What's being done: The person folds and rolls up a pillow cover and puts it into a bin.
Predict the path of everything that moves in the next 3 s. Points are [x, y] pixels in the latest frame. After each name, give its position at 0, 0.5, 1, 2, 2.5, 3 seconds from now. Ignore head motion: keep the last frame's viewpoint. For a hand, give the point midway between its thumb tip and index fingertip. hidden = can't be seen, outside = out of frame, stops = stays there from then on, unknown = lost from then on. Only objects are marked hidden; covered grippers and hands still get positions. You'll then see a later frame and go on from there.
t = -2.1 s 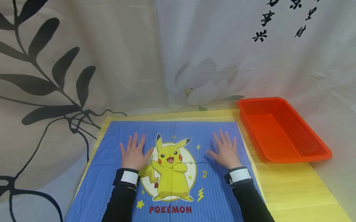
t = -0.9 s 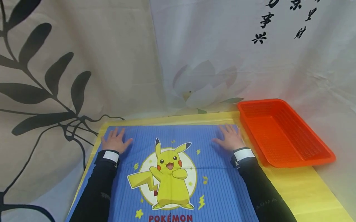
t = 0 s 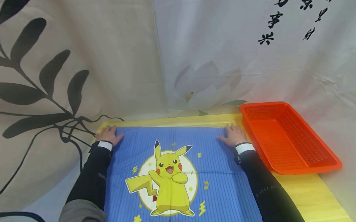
left hand: [117, 131] [117, 130] [115, 131] [109, 133] [107, 134] [101, 144]
right hand: [220, 131] [222, 134] [222, 133] [223, 134] [225, 138] [231, 148]

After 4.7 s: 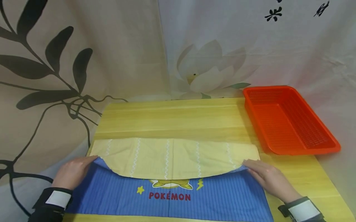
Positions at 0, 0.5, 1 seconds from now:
left hand: [91, 161] [83, 164] [81, 173]
right hand: [244, 167] [250, 174] [252, 185]

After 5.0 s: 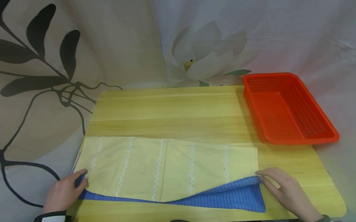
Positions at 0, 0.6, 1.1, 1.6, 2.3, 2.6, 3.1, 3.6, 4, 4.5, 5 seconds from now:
blue and yellow Pikachu pillow cover: [165, 171] [165, 171] [165, 171] [166, 169] [166, 152] [165, 146] [164, 145] [164, 144] [164, 145] [165, 144] [166, 148]
left hand: [82, 175] [80, 179] [98, 164] [109, 163] [111, 153] [111, 147] [107, 146] [90, 163] [83, 166] [74, 166] [79, 178]
right hand: [256, 179] [254, 192] [240, 174] [236, 167] [228, 144] [226, 139] [225, 146] [240, 168] [245, 168] [249, 159] [253, 161]

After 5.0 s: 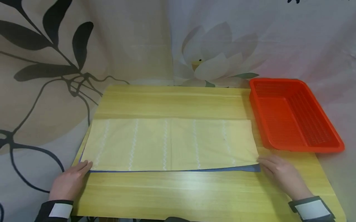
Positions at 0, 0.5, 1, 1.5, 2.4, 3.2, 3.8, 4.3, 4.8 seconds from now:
left hand: [83, 169] [90, 169] [92, 166] [112, 151] [118, 138] [128, 139] [131, 129] [130, 122] [143, 129]
right hand: [257, 164] [258, 163] [251, 168] [235, 158] [237, 170] [227, 152] [227, 161] [221, 172] [219, 164]

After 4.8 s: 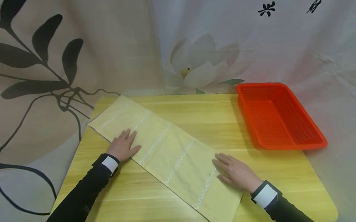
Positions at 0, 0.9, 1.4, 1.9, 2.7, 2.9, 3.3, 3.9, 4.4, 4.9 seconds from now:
blue and yellow Pikachu pillow cover: [163, 152] [162, 147] [162, 148] [162, 148] [161, 148] [161, 148] [161, 147] [160, 146] stops
left hand: [135, 139] [133, 135] [144, 137] [195, 171] [210, 214] [211, 214] [211, 209] [210, 195] [199, 177] [198, 177]
right hand: [213, 168] [212, 164] [220, 162] [234, 170] [233, 179] [233, 179] [233, 178] [233, 178] [233, 176] [230, 167]

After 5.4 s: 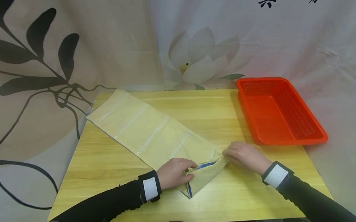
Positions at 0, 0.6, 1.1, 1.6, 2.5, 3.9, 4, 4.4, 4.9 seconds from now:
left hand: [193, 172] [184, 173] [183, 181] [188, 184] [185, 185] [186, 205] [187, 206] [189, 203] [191, 209]
right hand: [223, 156] [226, 161] [222, 156] [213, 155] [214, 151] [215, 161] [214, 162] [214, 164] [214, 167]

